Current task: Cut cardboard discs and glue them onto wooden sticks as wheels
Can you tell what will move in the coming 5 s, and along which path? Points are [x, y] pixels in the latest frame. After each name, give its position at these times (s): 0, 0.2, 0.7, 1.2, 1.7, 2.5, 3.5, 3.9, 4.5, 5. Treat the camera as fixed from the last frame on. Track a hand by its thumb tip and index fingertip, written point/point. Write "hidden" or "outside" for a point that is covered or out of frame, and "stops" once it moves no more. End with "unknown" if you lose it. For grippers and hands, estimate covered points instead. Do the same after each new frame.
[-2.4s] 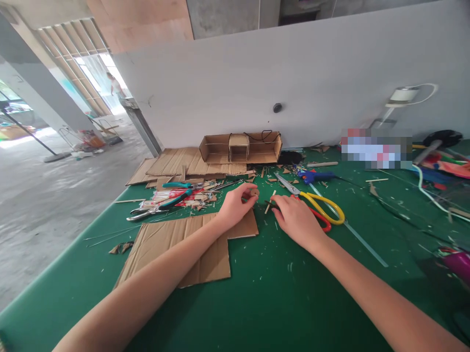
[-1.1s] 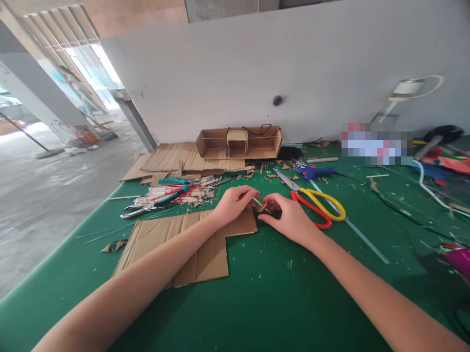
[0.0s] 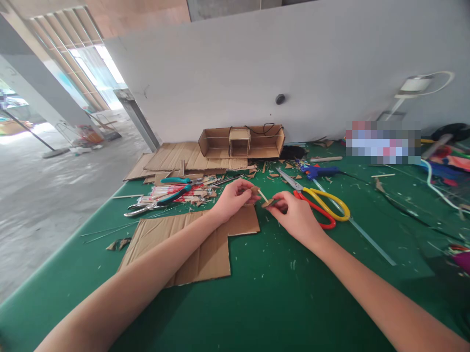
small cardboard disc: [254, 191] [253, 190] [255, 191] [253, 192] [254, 196] [255, 198] [257, 195] [256, 194] [263, 202] [263, 202]
left hand: [253, 190]/[254, 188] [251, 191]/[255, 183] [255, 191]/[259, 185] [252, 192]/[257, 186] [254, 197]/[259, 190] [255, 200]/[262, 194] [256, 196]/[258, 194] [256, 192]/[257, 192] [262, 202]/[264, 200] [263, 202]/[264, 202]
right hand: [270, 208]/[270, 202] [273, 204]/[269, 198] [274, 203]/[268, 194] [273, 204]/[267, 194] [273, 202]/[273, 199] [272, 204]/[274, 218] [272, 206]/[269, 216] [272, 204]/[272, 203] [274, 204]/[271, 211] [271, 205]/[269, 210]

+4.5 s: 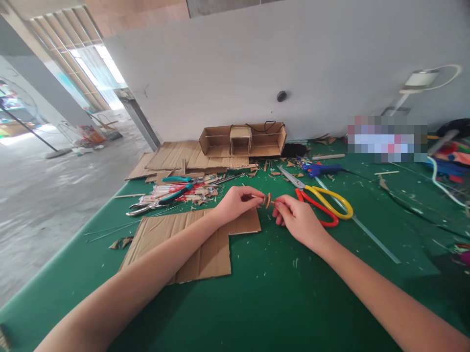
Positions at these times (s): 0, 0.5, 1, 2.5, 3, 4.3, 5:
left hand: [263, 200]/[265, 198] [265, 200]/[266, 200] [262, 197]/[261, 197] [260, 199]/[261, 207] [260, 202]/[259, 211] [262, 204]/[266, 192] [260, 205]/[262, 177]

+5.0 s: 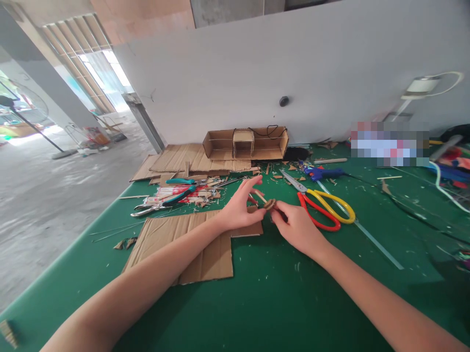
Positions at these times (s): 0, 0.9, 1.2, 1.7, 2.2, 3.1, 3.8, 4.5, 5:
wooden stick with cardboard disc: [267, 203] [271, 208] [270, 208] [268, 209] [267, 211] [266, 204] [268, 205] [272, 205] [266, 192]
small cardboard disc: [269, 204] [270, 207] [269, 207] [268, 208] [266, 210] [264, 202] [268, 205] [272, 204] [264, 196]
left hand: [263, 208]/[265, 181] [264, 200]/[263, 205] [265, 200]/[263, 205] [265, 199]/[262, 205] [265, 200]/[262, 206] [261, 190]/[259, 200] [268, 202]/[264, 204] [267, 208]/[271, 183] [265, 199]/[267, 186]
right hand: [272, 210]/[270, 218] [276, 212]/[275, 220] [275, 213]/[274, 220] [273, 214]/[273, 221] [272, 215]/[272, 222] [272, 211]/[272, 220] [276, 211]/[276, 222] [274, 206]/[266, 208] [283, 201]/[277, 198]

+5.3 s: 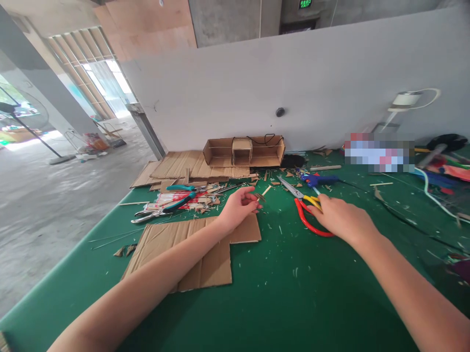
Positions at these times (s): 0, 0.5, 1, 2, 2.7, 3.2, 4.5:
wooden stick with cardboard disc: [261, 196] [259, 191] [261, 194] [254, 190] [255, 191] [270, 206] [274, 209]
small cardboard disc: [258, 198] [257, 194] [258, 196] [251, 190] [252, 192] [268, 206] [272, 210]
red and yellow scissors: [305, 200] [282, 202] stops
blue hot glue gun: [313, 180] [313, 180] [312, 181] [322, 195] [318, 187] [299, 194] [296, 198]
left hand: [258, 202]/[256, 189] [257, 197]/[252, 191] [257, 199]/[257, 197] [247, 193]/[249, 195] [249, 196]/[250, 197] [261, 208]/[264, 207] [265, 212]/[267, 211]
right hand: [312, 204]/[321, 209] [291, 206]/[287, 196] [333, 189]/[322, 176] [308, 200]/[307, 198] [301, 194]/[297, 203] [278, 205]/[284, 198] [275, 212]/[279, 204]

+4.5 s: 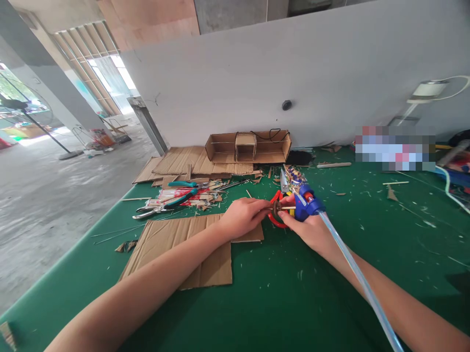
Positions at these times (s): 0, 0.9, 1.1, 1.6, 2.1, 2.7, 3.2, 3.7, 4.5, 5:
wooden stick with cardboard disc: [278, 208] [279, 208] [278, 207] [260, 186] stops
small cardboard disc: [275, 209] [277, 208] [276, 207] [257, 187] stops
blue hot glue gun: [303, 198] [311, 197] [311, 197] [303, 211] [289, 218] stops
left hand: [268, 212]/[270, 210] [269, 208]/[269, 208] [269, 208]/[267, 210] [254, 194]/[252, 197] [253, 194]/[251, 197] [255, 194]/[252, 199] [256, 194]/[252, 201] [255, 193]/[252, 201] [254, 190]/[250, 200] [253, 190]/[248, 201]
right hand: [279, 211]/[283, 203] [283, 209]/[289, 202] [283, 209]/[287, 203] [288, 218]/[292, 216] [283, 226]/[287, 222] [287, 226]/[291, 225] [287, 227]/[290, 226] stops

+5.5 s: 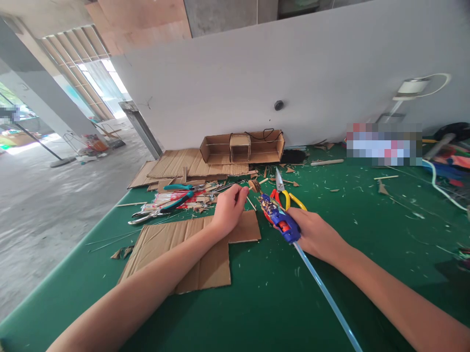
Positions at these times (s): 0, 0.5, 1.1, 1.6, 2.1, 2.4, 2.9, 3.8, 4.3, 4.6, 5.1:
wooden stick with cardboard disc: [256, 185] [256, 186] [254, 185] [255, 187] [254, 187] [255, 188] [253, 187] [254, 188] [253, 188] [253, 186] [269, 196]
small cardboard disc: [253, 186] [253, 186] [251, 185] [252, 187] [251, 187] [252, 189] [251, 188] [251, 188] [250, 188] [250, 187] [263, 196]
blue hot glue gun: [282, 220] [282, 220] [281, 220] [282, 221] [282, 221] [284, 219] [283, 219] [281, 222] [281, 224] [286, 220] [311, 205]
left hand: [246, 189]/[244, 201] [248, 190]/[244, 202] [245, 188]/[243, 200] [246, 187]/[245, 200] [245, 186]/[244, 200] [247, 190]/[242, 202] [245, 188]/[241, 201] [245, 187]/[245, 201] [242, 184]/[244, 200] [244, 184]/[244, 199] [259, 194]/[255, 204]
right hand: [284, 227]/[286, 227] [285, 227]/[290, 229] [287, 228]/[291, 230] [287, 227]/[291, 230] [285, 227]/[289, 230] [283, 226]/[289, 227] [287, 226]/[291, 229] [286, 229]/[289, 230] [285, 230]/[290, 232] [281, 225]/[283, 222] [288, 211]/[279, 204]

